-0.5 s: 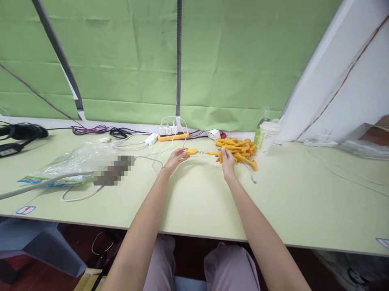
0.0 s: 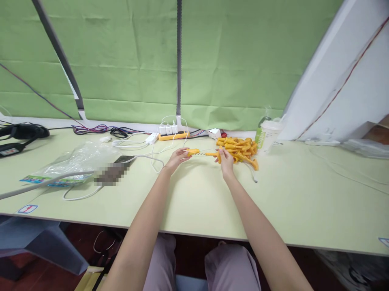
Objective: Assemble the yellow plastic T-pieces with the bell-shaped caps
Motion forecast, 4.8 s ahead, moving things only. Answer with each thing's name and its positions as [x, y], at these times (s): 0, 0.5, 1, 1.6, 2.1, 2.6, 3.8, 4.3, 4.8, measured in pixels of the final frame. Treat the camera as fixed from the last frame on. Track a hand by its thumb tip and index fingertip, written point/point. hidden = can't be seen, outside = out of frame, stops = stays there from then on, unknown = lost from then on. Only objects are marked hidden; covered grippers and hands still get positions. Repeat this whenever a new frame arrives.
left hand: [190, 151]/[189, 149] [190, 151]/[190, 150] [188, 151]/[188, 149] [192, 155]/[192, 152] [189, 153]/[189, 151] [190, 154]/[190, 149] [195, 157]/[194, 150] [194, 160]/[194, 149] [193, 156]/[192, 150]
right hand: [221, 147]/[216, 150] [221, 147]/[218, 150] [223, 146]/[219, 151] [215, 149]/[216, 149] [211, 159]/[208, 152] [213, 151]/[210, 168] [213, 151]/[212, 158] stops

